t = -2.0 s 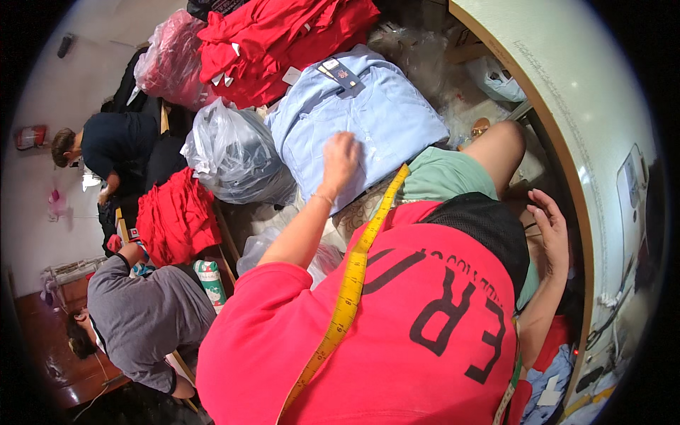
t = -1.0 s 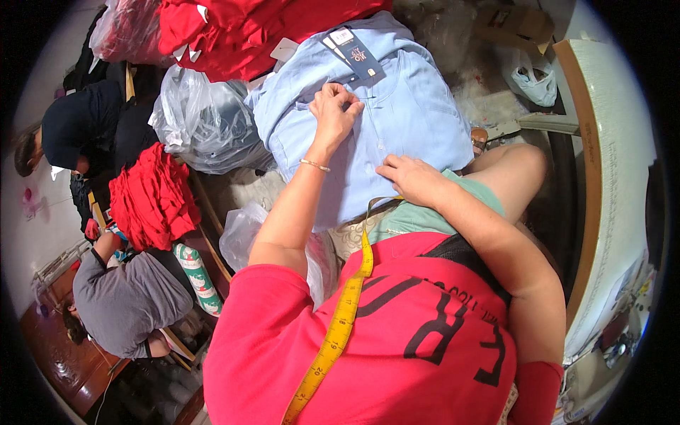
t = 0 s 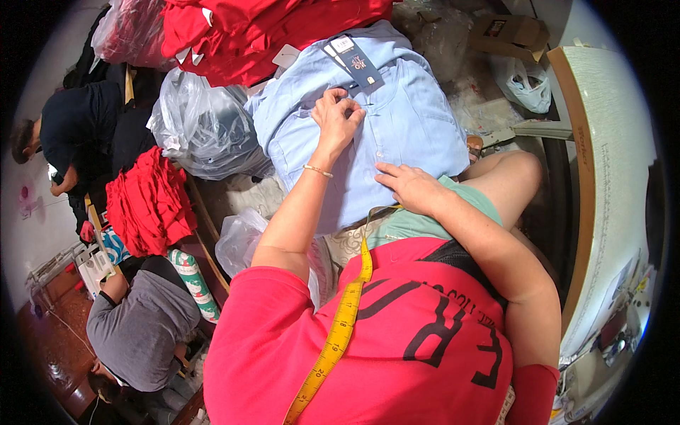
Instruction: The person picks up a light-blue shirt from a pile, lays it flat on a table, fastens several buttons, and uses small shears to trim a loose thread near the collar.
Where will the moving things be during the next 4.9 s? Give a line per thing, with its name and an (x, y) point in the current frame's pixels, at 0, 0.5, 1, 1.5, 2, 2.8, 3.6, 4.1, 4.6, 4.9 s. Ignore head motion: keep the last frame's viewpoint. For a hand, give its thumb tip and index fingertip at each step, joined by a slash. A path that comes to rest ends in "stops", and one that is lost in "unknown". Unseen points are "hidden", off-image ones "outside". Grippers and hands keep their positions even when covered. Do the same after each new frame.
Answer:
left hand: (364, 115)/(356, 112) (368, 153)/(365, 140) (383, 188)/(385, 171) stops
right hand: (398, 195)/(379, 178) (397, 195)/(380, 177) (401, 164)/(396, 158) (381, 132)/(375, 113) (374, 125)/(377, 118) (387, 156)/(375, 131) (390, 151)/(372, 129) (384, 138)/(368, 110) (387, 154)/(368, 126) (386, 138)/(366, 114)

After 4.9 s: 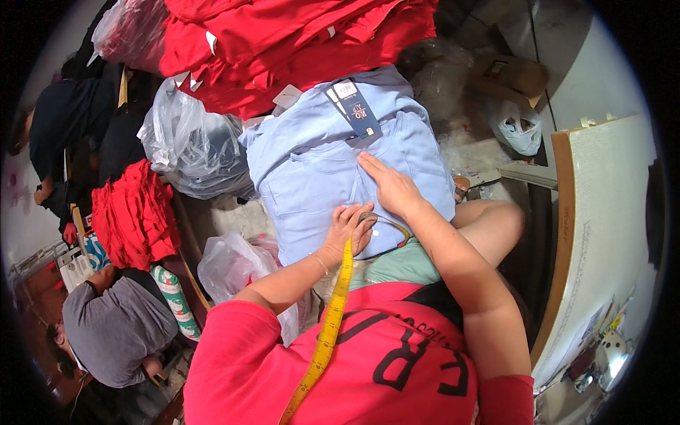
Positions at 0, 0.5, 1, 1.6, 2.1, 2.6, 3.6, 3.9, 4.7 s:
left hand: (367, 231)/(373, 220) (368, 232)/(375, 217) (367, 231)/(375, 217) (367, 230)/(375, 215) (368, 220)/(373, 204) (371, 159)/(361, 136) (414, 232)/(422, 214) (395, 193)/(393, 167) (502, 135)/(486, 127)
right hand: (378, 185)/(361, 159) (380, 198)/(370, 173) (382, 207)/(370, 182) (378, 190)/(365, 163) (428, 190)/(414, 172) (507, 304)/(512, 285) (488, 358)/(497, 350) (483, 367)/(491, 361) outside

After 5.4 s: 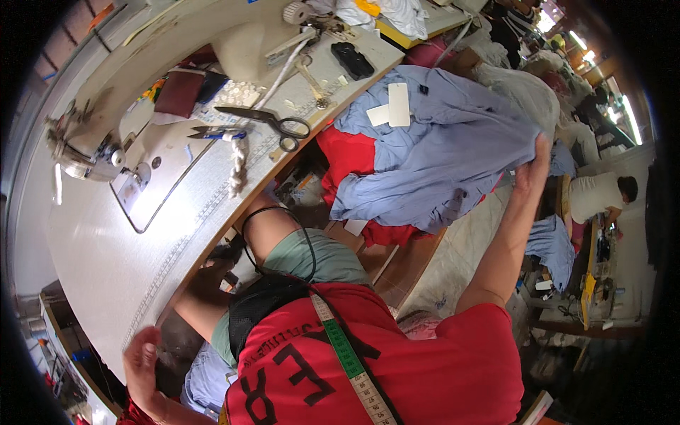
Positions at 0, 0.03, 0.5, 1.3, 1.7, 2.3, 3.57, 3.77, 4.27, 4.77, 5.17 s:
light-blue button shirt: (452, 149) (454, 148) (203, 179) (60, 233) (106, 321) (103, 315) (110, 311) (109, 315) (111, 318) (114, 317) (116, 290)
right hand: (537, 133)/(536, 125) (544, 119)/(541, 108) unknown

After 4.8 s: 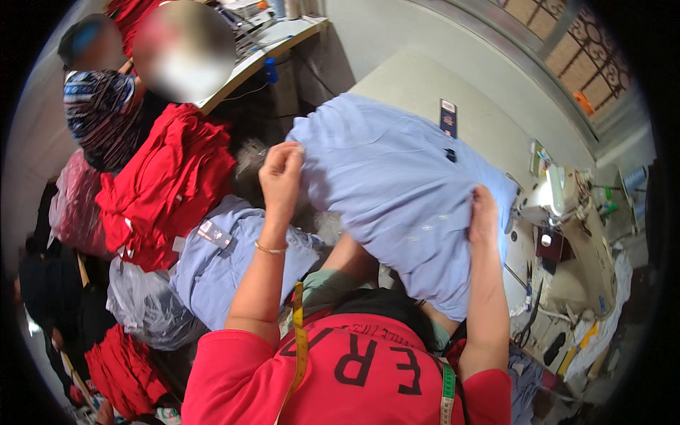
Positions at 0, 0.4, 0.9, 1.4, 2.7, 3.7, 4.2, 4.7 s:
light-blue button shirt: (404, 197) (421, 189) (421, 200) (424, 208) (431, 194) (426, 197) stops
left hand: (302, 154)/(305, 154) (281, 144)/(283, 143) (286, 143)/(288, 142) (404, 172)/(424, 152) (438, 267)/(450, 246) (399, 231)/(406, 205) (404, 185)/(402, 178) (375, 191)/(379, 185)
right hand: (477, 184)/(468, 188) (506, 188)/(495, 186) (479, 193)/(470, 196) (481, 231)/(473, 230) (478, 257)/(476, 254) (471, 262)/(487, 231) (421, 251)/(455, 200) (436, 271)/(441, 230)

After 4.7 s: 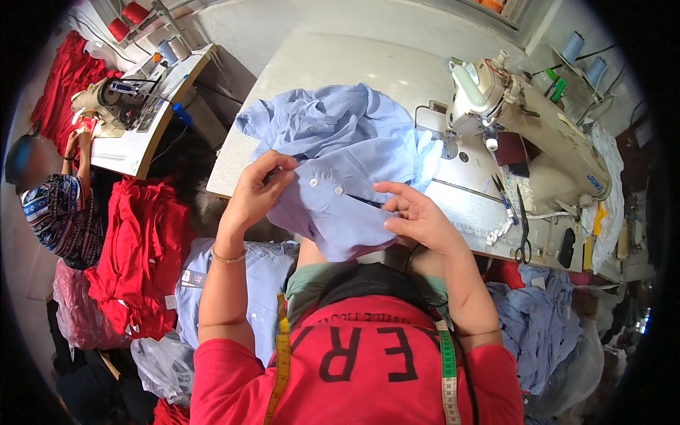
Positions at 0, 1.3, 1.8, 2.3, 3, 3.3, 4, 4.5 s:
left hand: (293, 177)/(294, 170) (372, 259)/(377, 222) (346, 229)/(345, 205) (313, 211)/(305, 205) (373, 223)/(371, 197) (361, 215)/(369, 203) (377, 155)/(376, 150) (380, 159)/(379, 156)
right hand: (384, 227)/(374, 185) (385, 227)/(398, 183) (387, 222)/(391, 188) (392, 221)/(387, 204) (397, 210)/(390, 185) (404, 194)/(401, 172) (395, 199)/(403, 153) (401, 207)/(409, 157)

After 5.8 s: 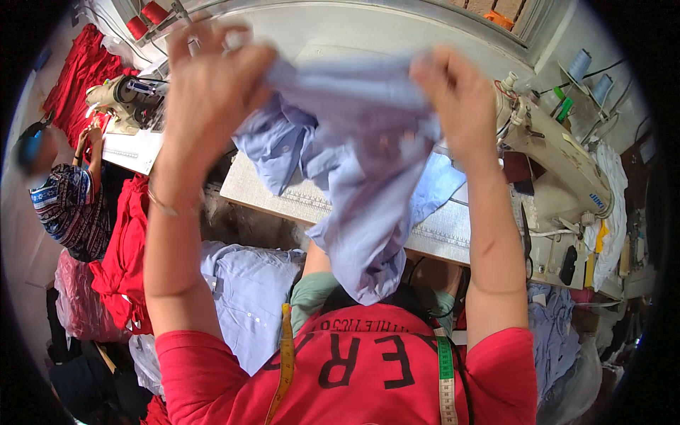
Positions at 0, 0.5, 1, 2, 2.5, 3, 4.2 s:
light-blue button shirt: (356, 159) (356, 181) (359, 180) stops
small blue-handled thread shears: (511, 216) (511, 216) (511, 216) (500, 215) (465, 218) (448, 216) (438, 216)
left hand: (277, 78)/(283, 54) (380, 199)/(384, 183) (396, 197)/(390, 198) (408, 199)/(410, 205) (414, 204)/(418, 206) (419, 202)/(422, 205) (420, 202)/(420, 208)
right hand: (414, 71)/(408, 73) (437, 202)/(432, 202) (438, 204)/(431, 201) (503, 225)/(503, 214) (466, 220)/(464, 211) (434, 218)/(440, 209) (428, 216)/(436, 210)

